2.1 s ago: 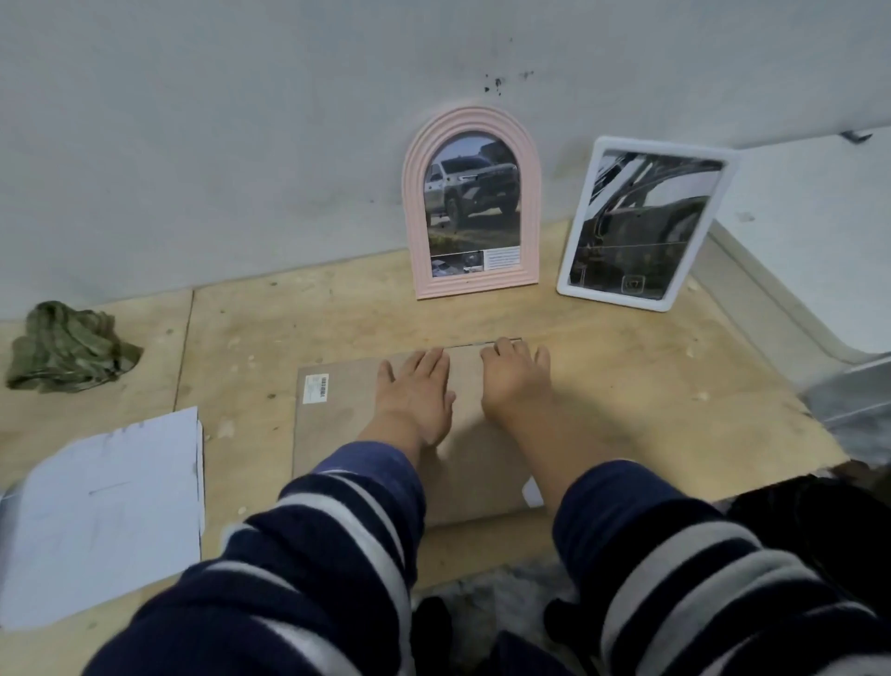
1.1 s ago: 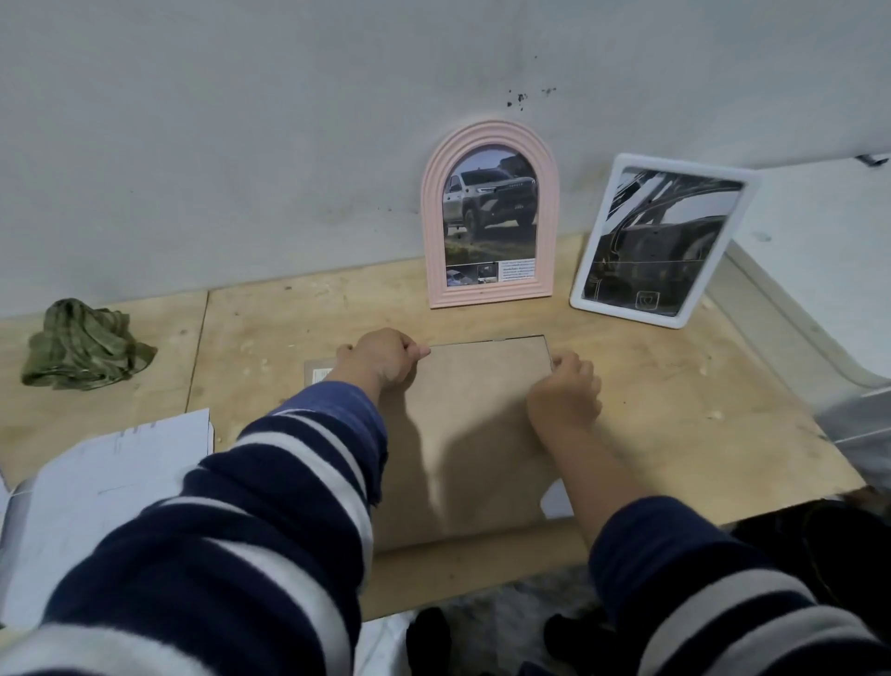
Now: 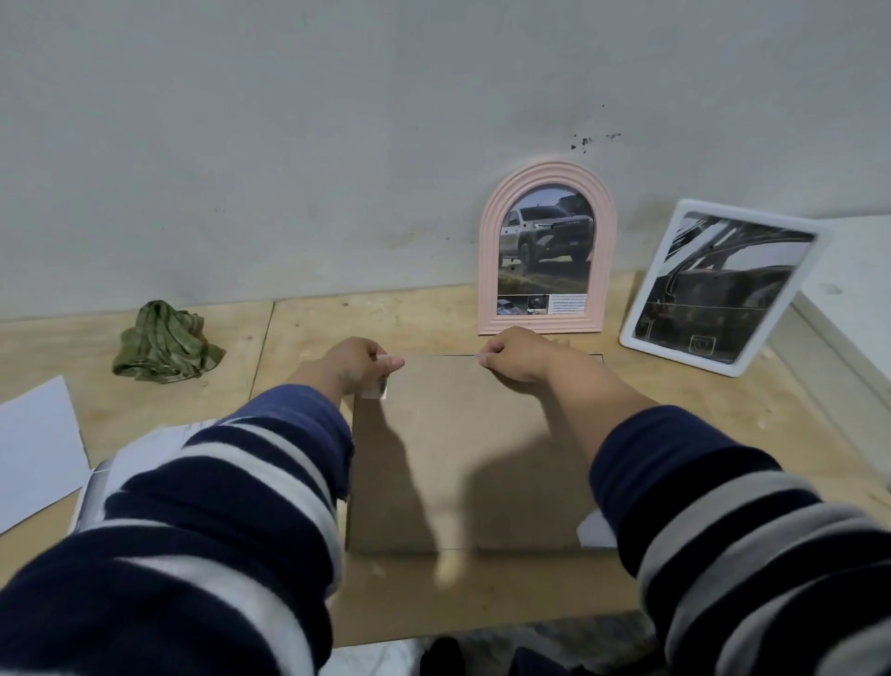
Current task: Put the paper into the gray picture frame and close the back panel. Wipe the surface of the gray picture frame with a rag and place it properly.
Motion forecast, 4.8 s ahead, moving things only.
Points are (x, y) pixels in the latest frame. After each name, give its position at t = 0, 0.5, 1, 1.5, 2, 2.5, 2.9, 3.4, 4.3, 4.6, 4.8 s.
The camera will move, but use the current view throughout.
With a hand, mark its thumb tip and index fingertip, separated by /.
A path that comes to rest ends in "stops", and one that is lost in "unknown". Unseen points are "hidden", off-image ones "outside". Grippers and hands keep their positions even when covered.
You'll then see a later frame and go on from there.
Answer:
gray rectangular picture frame: (480, 449) (482, 441) (480, 436) (485, 432) (475, 354) (387, 383) (263, 448) (18, 432) (24, 421) (167, 402) (245, 419)
green rag: (166, 344) (166, 344) (166, 344) (166, 344) (166, 344) (166, 344) (166, 344) (178, 339) (199, 328) (363, 353) (418, 396)
left hand: (404, 356)/(386, 373) (400, 352)/(390, 355) (367, 385)/(369, 400) (352, 427)/(355, 444) (335, 331)/(355, 381) (261, 417)/(284, 403) (74, 515)/(106, 538) outside outside (9, 448)/(33, 454) (97, 468)/(124, 467)
right hand: (480, 351)/(480, 362) (422, 347)/(426, 364) (427, 339)/(430, 360) (425, 326)/(430, 346) (405, 265)/(392, 260) (442, 445)/(434, 438) (439, 399)/(428, 413) (203, 376)/(194, 396) (188, 352)/(199, 309) (360, 375)/(367, 325) (400, 444)/(405, 402)

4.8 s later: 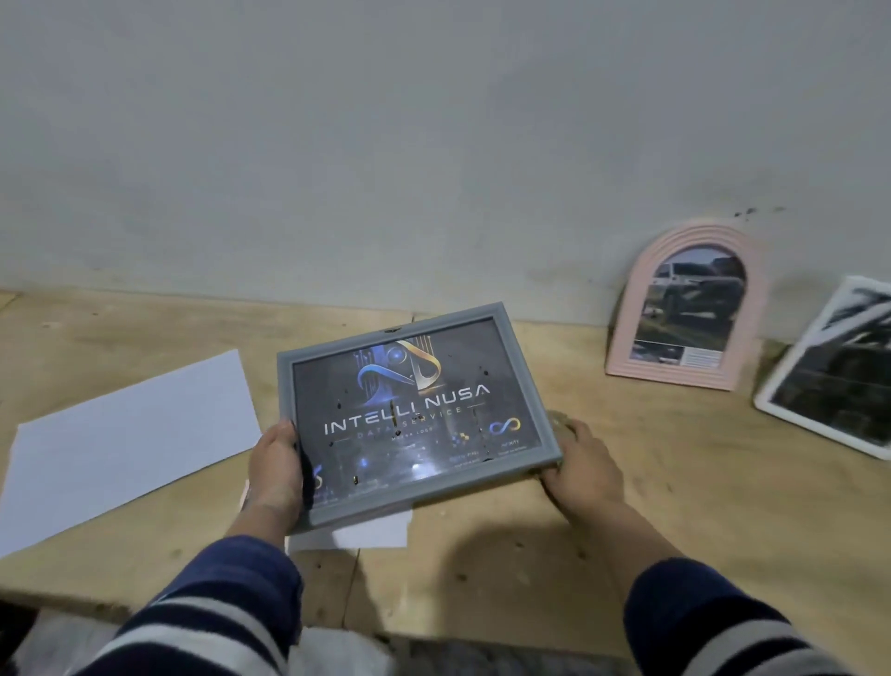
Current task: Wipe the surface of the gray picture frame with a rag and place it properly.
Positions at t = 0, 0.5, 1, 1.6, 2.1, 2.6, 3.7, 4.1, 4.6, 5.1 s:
gray rectangular picture frame: (412, 413) (507, 468) (566, 504) (574, 510) (571, 510) (560, 507) stops
green rag: (560, 421) (629, 441) (713, 465) (536, 432) (636, 459) (623, 477) (688, 546) (565, 479) (582, 561) (517, 474)
left hand: (297, 430)/(313, 435) (385, 477)/(402, 495) (451, 478)/(464, 496) (456, 477)/(468, 503) (455, 482)/(467, 501) (448, 474)/(451, 503) (444, 482)/(446, 505) stops
right hand: (541, 463)/(545, 424) (668, 536)/(657, 490) (721, 455)/(710, 422) (545, 438)/(541, 405) (656, 449)/(633, 399) (625, 469)/(613, 438) (668, 507)/(668, 517) (569, 475)/(538, 452) (589, 562)/(558, 541) (516, 459)/(500, 451)

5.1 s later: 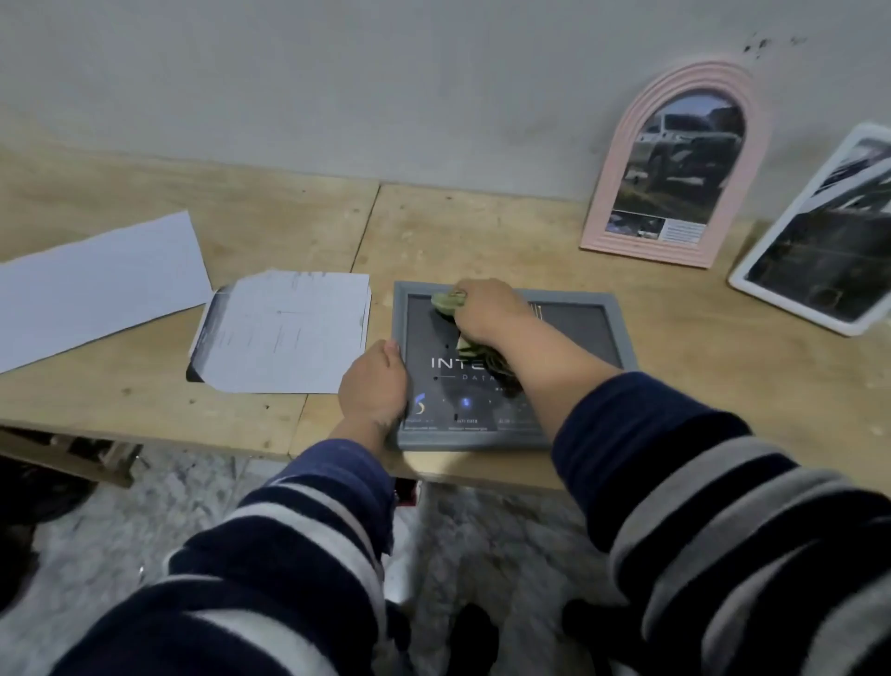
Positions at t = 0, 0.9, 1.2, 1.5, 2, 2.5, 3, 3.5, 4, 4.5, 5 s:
green rag: (466, 329) (474, 423) (545, 419) (620, 370) (591, 409) (560, 426) (644, 366) (651, 306) (642, 369) (635, 429) (459, 439)
left hand: (386, 338)/(394, 363) (393, 338)/(394, 357) (395, 337)/(396, 359) (396, 338)/(396, 360) (394, 338)/(395, 362) (391, 338)/(396, 363) (392, 340)/(396, 366) (393, 343)/(396, 365) (391, 340)/(396, 366) (387, 337)/(398, 363) (405, 368)/(426, 369)
right hand: (466, 315)/(453, 310) (494, 409)/(443, 409) (531, 405)/(494, 404) (596, 328)/(577, 330) (597, 406)/(586, 396) (551, 399)/(549, 404) (666, 346)/(678, 328) (647, 324)/(667, 281) (646, 388)/(621, 344) (633, 473)/(615, 431) (477, 475)/(460, 428)

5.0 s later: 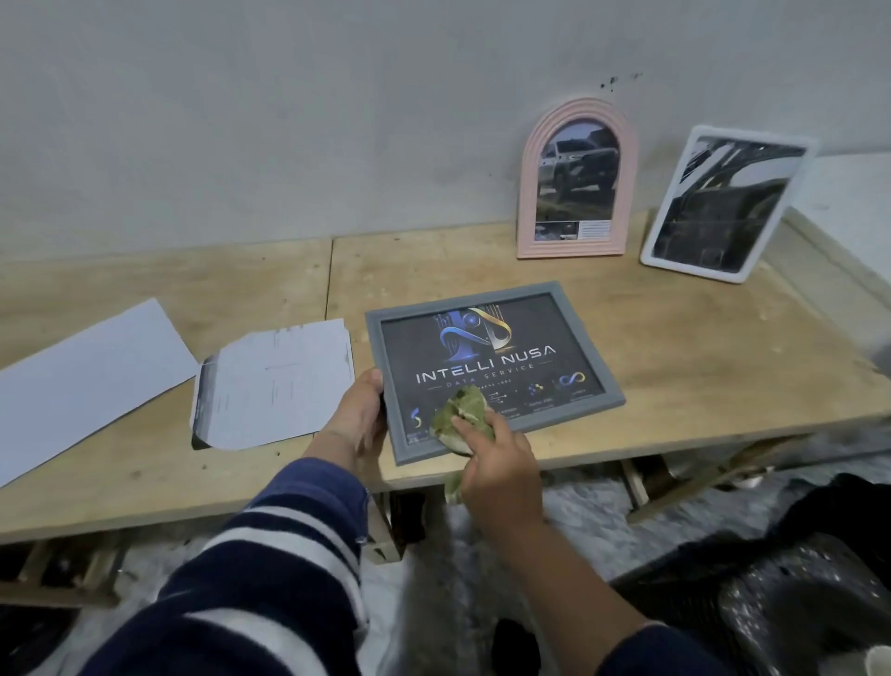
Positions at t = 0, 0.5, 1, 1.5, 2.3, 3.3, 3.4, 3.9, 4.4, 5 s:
gray rectangular picture frame: (487, 367) (466, 349) (334, 319) (371, 251) (322, 248) (141, 208) (151, 210) (270, 196) (382, 191) (386, 202)
green rag: (461, 425) (493, 418) (451, 323) (295, 185) (300, 275) (231, 293) (237, 290) (251, 239) stops
left hand: (397, 388)/(415, 384) (341, 362)/(366, 374) (174, 334)/(205, 339) (241, 253)/(257, 257) (198, 265)/(223, 273) outside/(10, 268) outside/(10, 270) (134, 217)/(167, 231) (275, 192)/(288, 202) (282, 204)/(298, 214)
right hand: (481, 459)/(456, 427) (520, 414)/(499, 375) (486, 323)/(482, 283) (312, 234)/(293, 185) (316, 291)/(294, 298) (259, 285)/(268, 288) (274, 280)/(276, 283) (379, 178)/(366, 185) (474, 188)/(482, 182) (473, 206)/(480, 202)

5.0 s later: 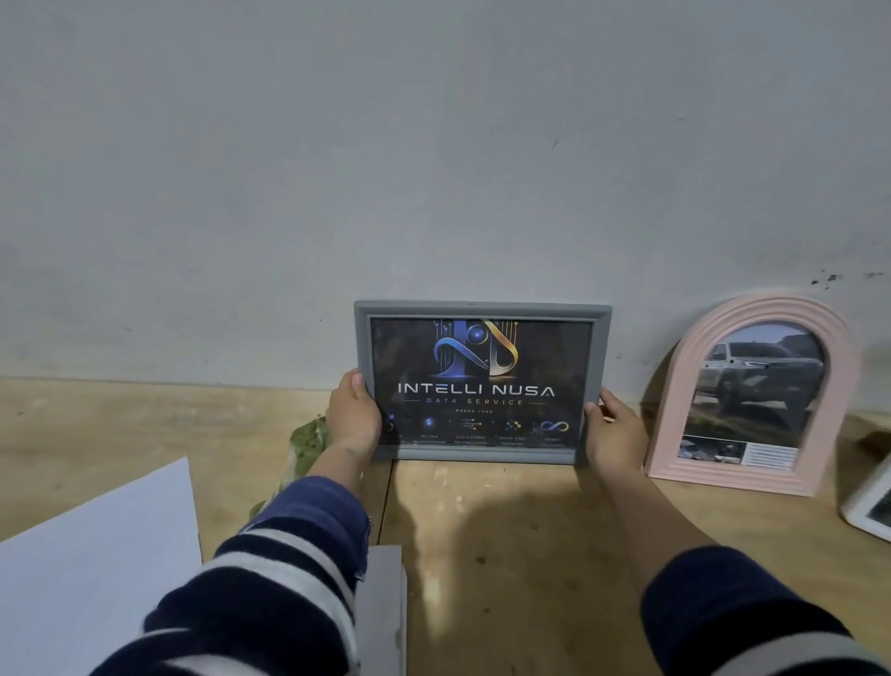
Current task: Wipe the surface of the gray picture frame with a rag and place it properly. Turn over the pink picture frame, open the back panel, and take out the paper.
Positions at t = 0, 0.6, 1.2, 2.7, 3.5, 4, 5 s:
green rag: (303, 453) (318, 465) (373, 490) (647, 367) (379, 489) (337, 515) (365, 525)
left hand: (351, 374)/(368, 382) (328, 478)/(292, 450) (361, 478)/(370, 469) (357, 326)/(368, 329) (304, 475)/(308, 457) (304, 550)/(306, 502) (646, 415)/(646, 408)
right hand: (596, 405)/(603, 391) (518, 499)/(542, 472) (399, 433)/(399, 428) (613, 355)/(608, 330) (358, 480)/(362, 457) (346, 498)/(371, 458) (843, 443)/(856, 410)

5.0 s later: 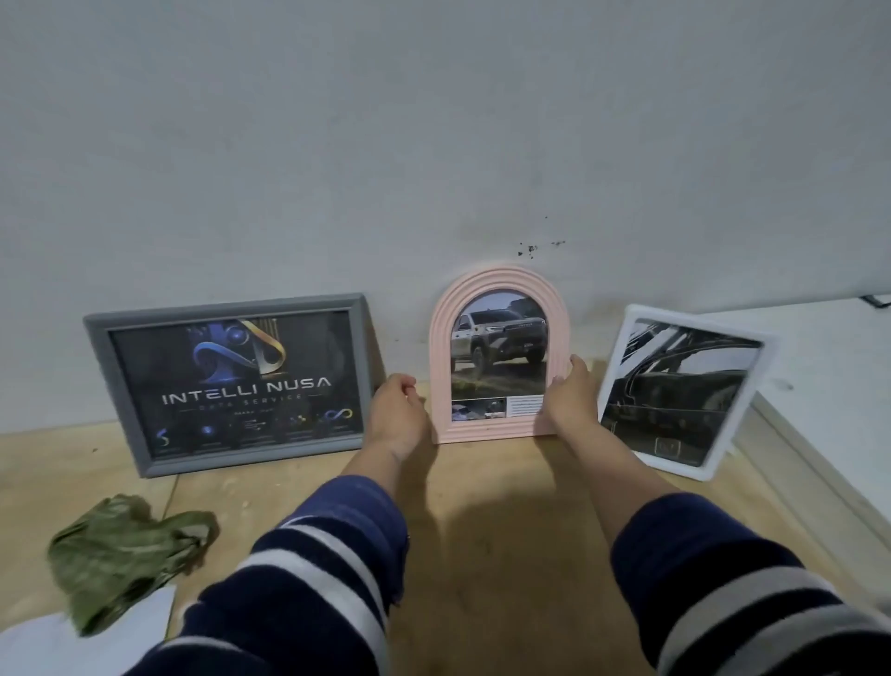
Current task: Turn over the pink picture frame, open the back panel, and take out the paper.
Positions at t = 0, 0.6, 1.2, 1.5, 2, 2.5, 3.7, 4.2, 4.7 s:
pink arched picture frame: (498, 355) (493, 366) (513, 602) outside outside outside outside outside outside
brown arched back panel: hidden hidden hidden (473, 651) outside outside outside outside (401, 640)
left hand: (409, 388)/(415, 382) (412, 375)/(422, 383) (374, 475)/(431, 469) (317, 548)/(407, 578) outside outside outside/(304, 675) outside (251, 662)/(251, 652)
right hand: (561, 383)/(574, 355) (566, 371)/(561, 353) (623, 611)/(618, 573) outside outside outside/(528, 670) outside outside/(543, 655) (542, 645)/(522, 631)

